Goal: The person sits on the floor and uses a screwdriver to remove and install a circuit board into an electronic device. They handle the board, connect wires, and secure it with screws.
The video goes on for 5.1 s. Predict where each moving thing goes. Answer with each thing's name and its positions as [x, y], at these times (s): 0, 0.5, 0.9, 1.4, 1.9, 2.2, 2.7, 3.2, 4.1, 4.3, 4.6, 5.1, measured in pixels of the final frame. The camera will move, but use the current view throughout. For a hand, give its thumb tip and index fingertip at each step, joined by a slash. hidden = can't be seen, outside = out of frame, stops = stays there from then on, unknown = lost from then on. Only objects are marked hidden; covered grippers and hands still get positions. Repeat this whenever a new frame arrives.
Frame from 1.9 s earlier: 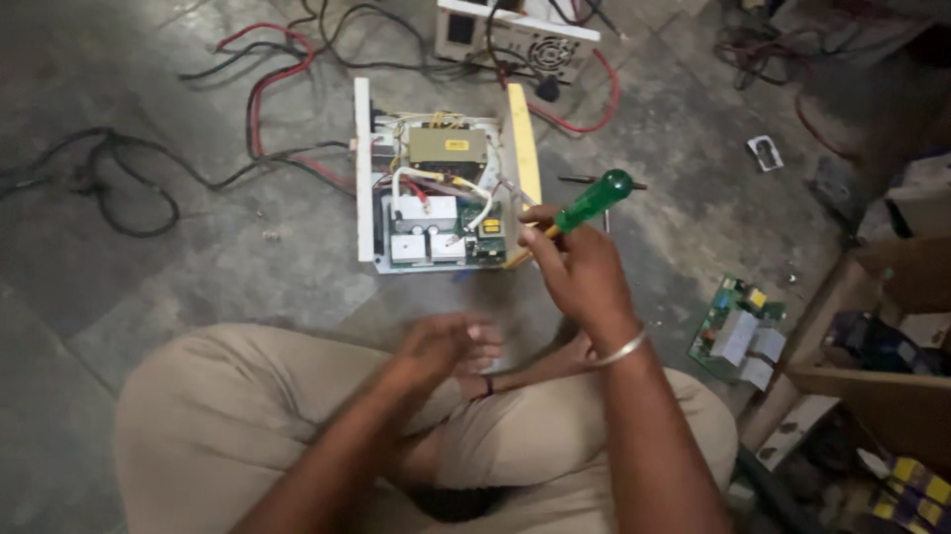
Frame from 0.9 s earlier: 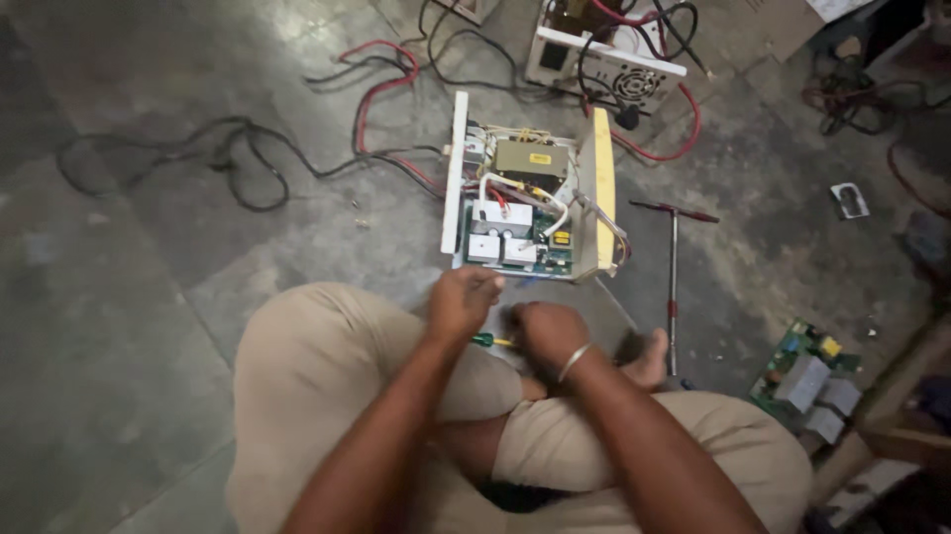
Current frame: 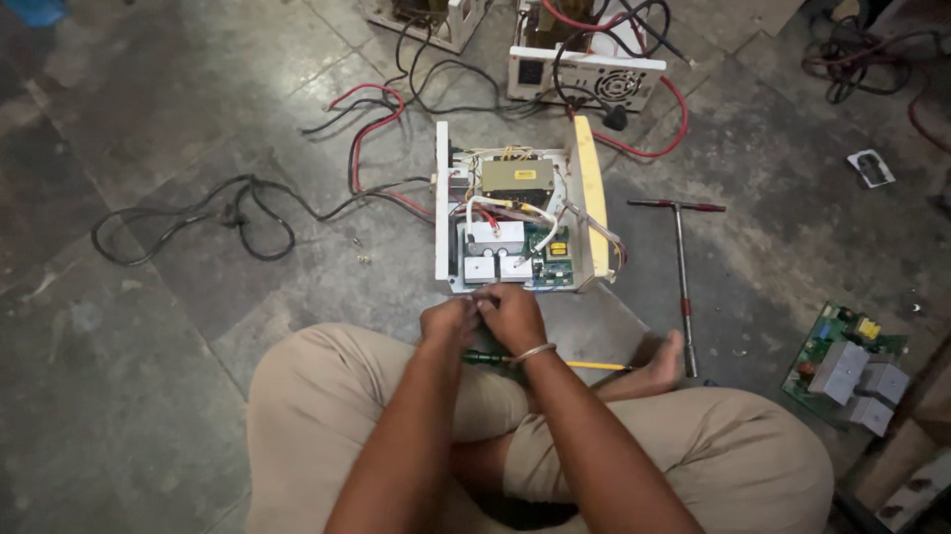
open white inverter with yellow panel: [519, 208] [519, 208] [528, 214] stops
left hand: [470, 299]/[470, 307] [461, 285]/[464, 293] [456, 270]/[458, 261] [468, 275]/[477, 256] [467, 274]/[475, 254] [468, 269]/[473, 245] [477, 274]/[483, 260] [476, 279]/[482, 257] [478, 271]/[483, 261] [475, 265]/[480, 261] stops
right hand: [479, 303]/[477, 294] [482, 296]/[484, 290] [490, 294]/[491, 291] [491, 296]/[485, 299] [485, 296]/[480, 297] [495, 299]/[492, 298] [504, 296]/[501, 293] [504, 299]/[502, 291] [503, 292]/[498, 296] [498, 284]/[497, 288] stops

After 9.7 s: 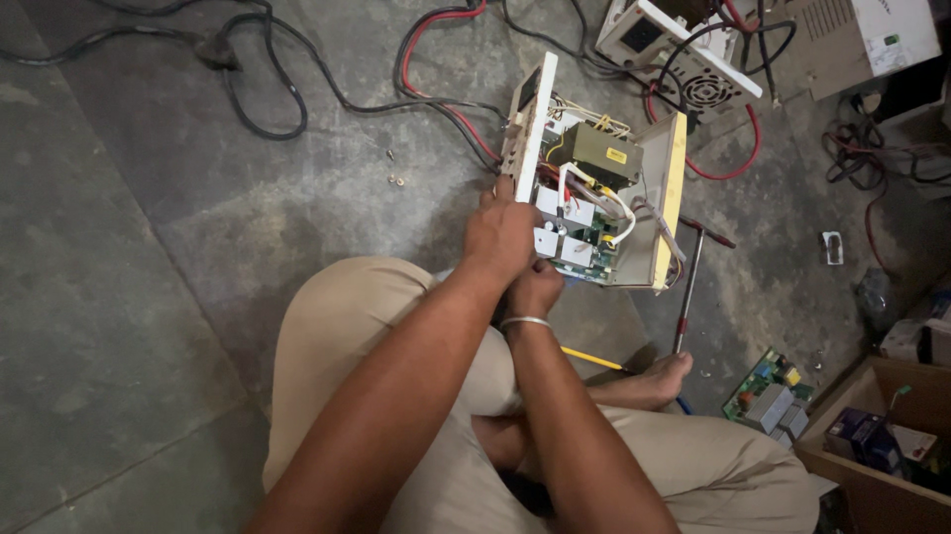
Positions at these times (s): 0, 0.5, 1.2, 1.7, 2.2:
green-handled screwdriver with yellow shaft: [566, 350] [566, 350] [566, 350] [561, 332] [733, 251]
left hand: [530, 231]/[538, 224] [528, 232]/[534, 227] [522, 234]/[535, 224] [548, 228]/[550, 203] [524, 241]/[547, 224]
right hand: [518, 243]/[511, 255] [515, 247]/[510, 258] [517, 302]/[522, 294] [545, 326]/[546, 312] [645, 233]/[650, 214]

